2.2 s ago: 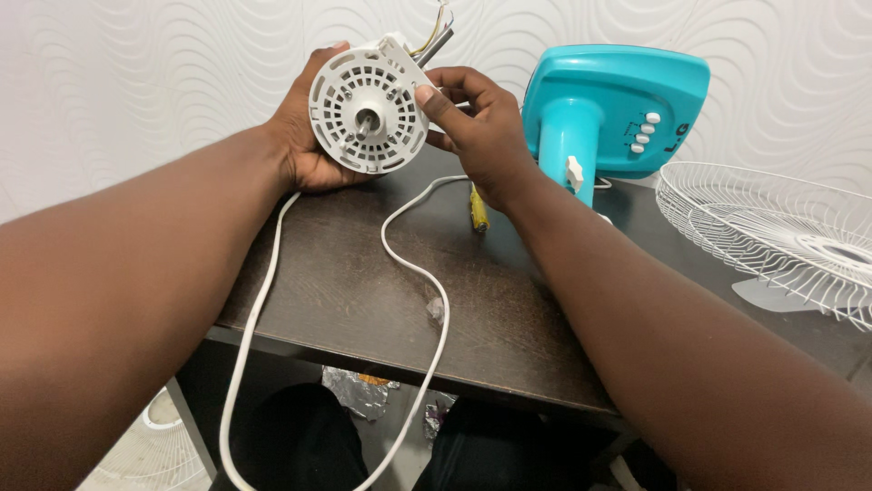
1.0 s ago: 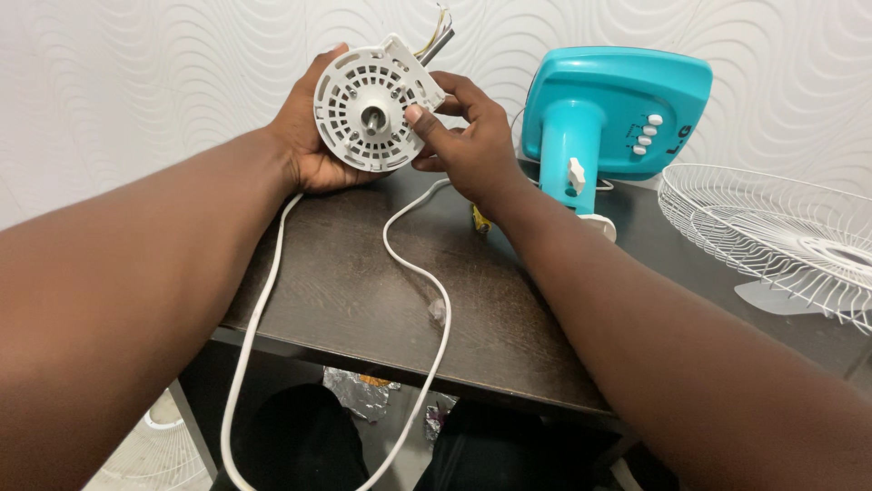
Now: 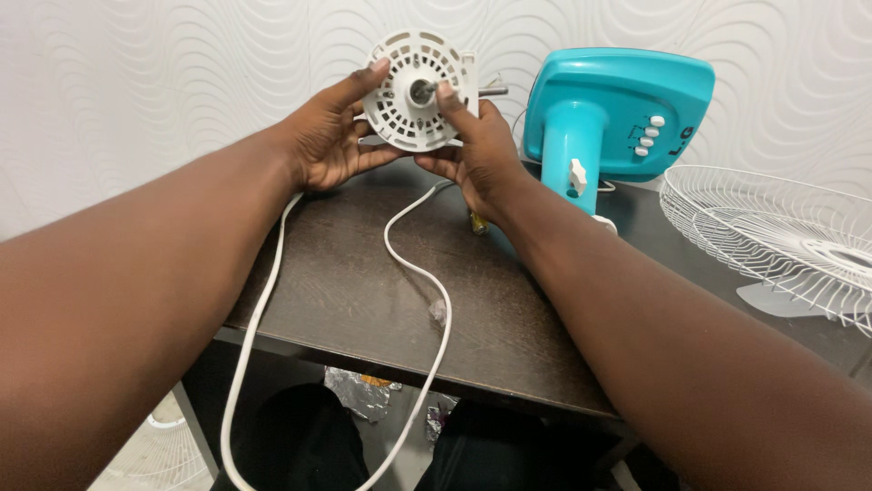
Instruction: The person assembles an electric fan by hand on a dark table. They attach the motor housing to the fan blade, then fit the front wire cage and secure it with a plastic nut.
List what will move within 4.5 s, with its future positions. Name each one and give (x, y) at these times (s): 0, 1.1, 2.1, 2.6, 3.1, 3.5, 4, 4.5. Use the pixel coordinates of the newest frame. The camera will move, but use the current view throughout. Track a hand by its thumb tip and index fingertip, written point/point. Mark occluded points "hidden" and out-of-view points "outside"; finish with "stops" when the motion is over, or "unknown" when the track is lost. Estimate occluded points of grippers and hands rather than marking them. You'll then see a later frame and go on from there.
left hand: (381, 64)/(396, 106) (391, 73)/(388, 66) (375, 58)/(390, 78) (369, 48)/(380, 71) (355, 44)/(369, 68) (354, 44)/(370, 70) (356, 47)/(374, 75) (365, 50)/(379, 89)
right hand: (442, 84)/(440, 100) (450, 86)/(429, 122) (396, 119)/(466, 109) (428, 110)/(438, 110) (450, 108)/(426, 111) (438, 108)/(434, 105) (435, 103)/(433, 119) (439, 115)/(438, 129)

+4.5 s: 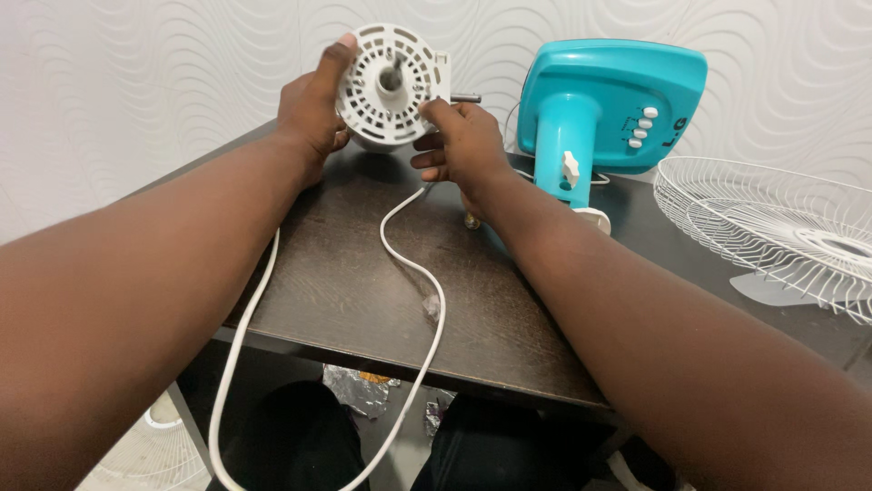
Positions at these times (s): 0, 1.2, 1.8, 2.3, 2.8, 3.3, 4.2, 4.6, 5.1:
white fan motor housing: (390, 87) (377, 126) (385, 129) (386, 130) (387, 132) (387, 132) (394, 134) (403, 134) (405, 134)
left hand: (348, 40)/(364, 80) (360, 55)/(384, 91) (372, 68)/(393, 99) (373, 68)/(398, 97) (371, 69)/(394, 97) (369, 69)/(394, 97) (372, 74)/(398, 105) (370, 83)/(379, 99) (377, 78)/(378, 97)
right hand: (426, 106)/(425, 120) (453, 80)/(432, 94) (473, 68)/(451, 79) (480, 99)/(471, 101) (463, 105)/(462, 106) (461, 89)/(463, 120) (460, 129)/(454, 116) (454, 147)/(456, 124) (467, 148)/(474, 132)

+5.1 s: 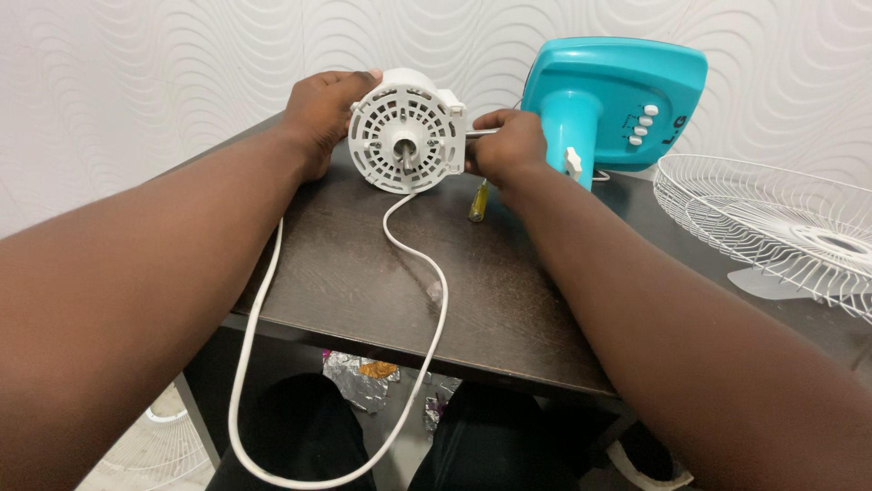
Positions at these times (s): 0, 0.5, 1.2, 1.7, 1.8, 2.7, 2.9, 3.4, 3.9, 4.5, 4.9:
white fan motor housing: (405, 131) (402, 128) (397, 131) (405, 130) (406, 131) (404, 130) (405, 129) (422, 106) (444, 88) (435, 95) (437, 100)
white power cord: (432, 351) (432, 351) (432, 351) (432, 351) (432, 351) (432, 351) (432, 351) (432, 351) (400, 348) (313, 275) (290, 257)
left hand: (378, 74)/(378, 93) (374, 70)/(375, 91) (372, 53)/(377, 78) (389, 68)/(377, 85) (388, 68)/(379, 85) (398, 81)/(370, 79) (398, 81)/(369, 80) (372, 36)/(371, 66) (383, 209)/(361, 178) (342, 144)/(330, 132) (310, 145)/(296, 129)
right hand: (467, 145)/(474, 129) (470, 143)/(462, 126) (456, 149)/(463, 128) (448, 155)/(457, 126) (441, 155)/(456, 125) (422, 142)/(448, 94) (417, 142)/(436, 85) (441, 118)/(464, 90) (460, 99)/(494, 70) (456, 93)/(486, 78) (462, 92)/(488, 80)

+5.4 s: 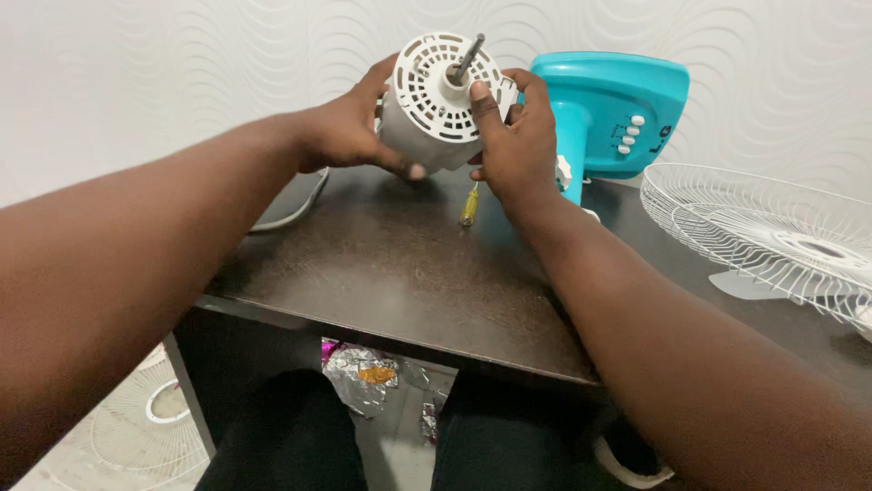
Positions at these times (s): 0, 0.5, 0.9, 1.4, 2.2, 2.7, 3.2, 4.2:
white fan motor housing: (439, 104) (435, 108) (430, 101) (425, 120) (421, 119) (414, 120) (411, 123) (418, 133)
white wire fan cage: (789, 244) (789, 244) (789, 244) (789, 244) (789, 244) (789, 244) (789, 244) (864, 245)
left hand: (406, 169)/(399, 59) (438, 180)/(417, 59) (435, 171)/(407, 69) (439, 124)/(390, 84) (427, 118)/(379, 97) (414, 112)/(350, 71) (424, 110)/(351, 50) (461, 54)/outside
right hand: (474, 87)/(498, 76) (464, 104)/(493, 76) (468, 104)/(495, 81) (479, 93)/(490, 73) (459, 119)/(493, 61) (486, 111)/(508, 66) (533, 126)/(546, 99) (655, 213)/(663, 197)

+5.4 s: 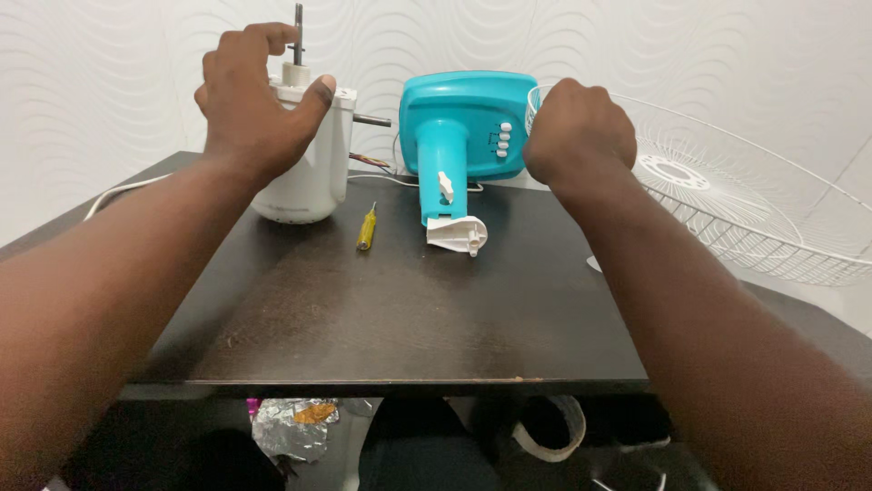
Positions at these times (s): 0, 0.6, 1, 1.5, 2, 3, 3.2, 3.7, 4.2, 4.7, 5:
white wire fan cage: (688, 180) (603, 120) (541, 98) (425, 44) (383, 47) (369, 51) (357, 44) (361, 36) (372, 37) (377, 35) outside
left hand: (326, 91)/(292, 37) (327, 94)/(285, 34) (318, 34)/(299, 38) outside/(299, 41) outside/(284, 33) outside/(249, 29) outside/(231, 46) outside/(246, 39) outside/(247, 40) outside/(243, 27) outside/(283, 25)
right hand: (549, 149)/(559, 136) (483, 98)/(474, 88) (436, 82)/(424, 79) (336, 52)/(345, 38) (308, 75)/(316, 52) (543, 70)/(522, 97) (541, 55)/(505, 88) (555, 46)/(521, 89) (571, 28)/(530, 54) (579, 14)/(549, 35) outside/(547, 5)

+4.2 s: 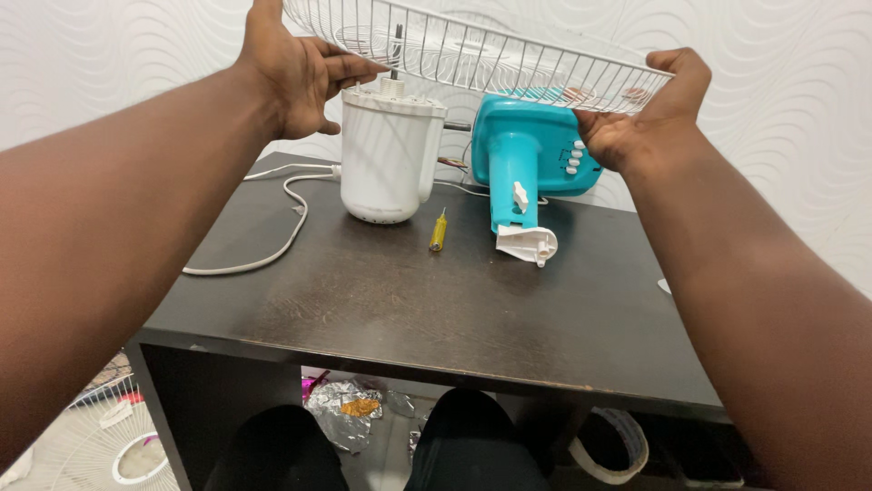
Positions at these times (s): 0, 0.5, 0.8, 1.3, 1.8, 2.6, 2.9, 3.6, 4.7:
white wire fan cage: (474, 57) (479, 57) (567, 14) (482, 27) (463, 29) (460, 19) (451, 14) (422, 15) (411, 47)
left hand: outside/(344, 54) outside/(343, 42) outside/(380, 42) (363, 55)/(369, 51) (375, 85)/(378, 53) outside unknown
right hand: (660, 52)/(610, 74) (670, 39)/(632, 57) (689, 14)/(633, 27) (628, 42)/(574, 64) (600, 52)/(555, 82) (607, 42)/(557, 81) (612, 29)/(556, 57) (616, 21)/(549, 52) (597, 52)/(537, 73)

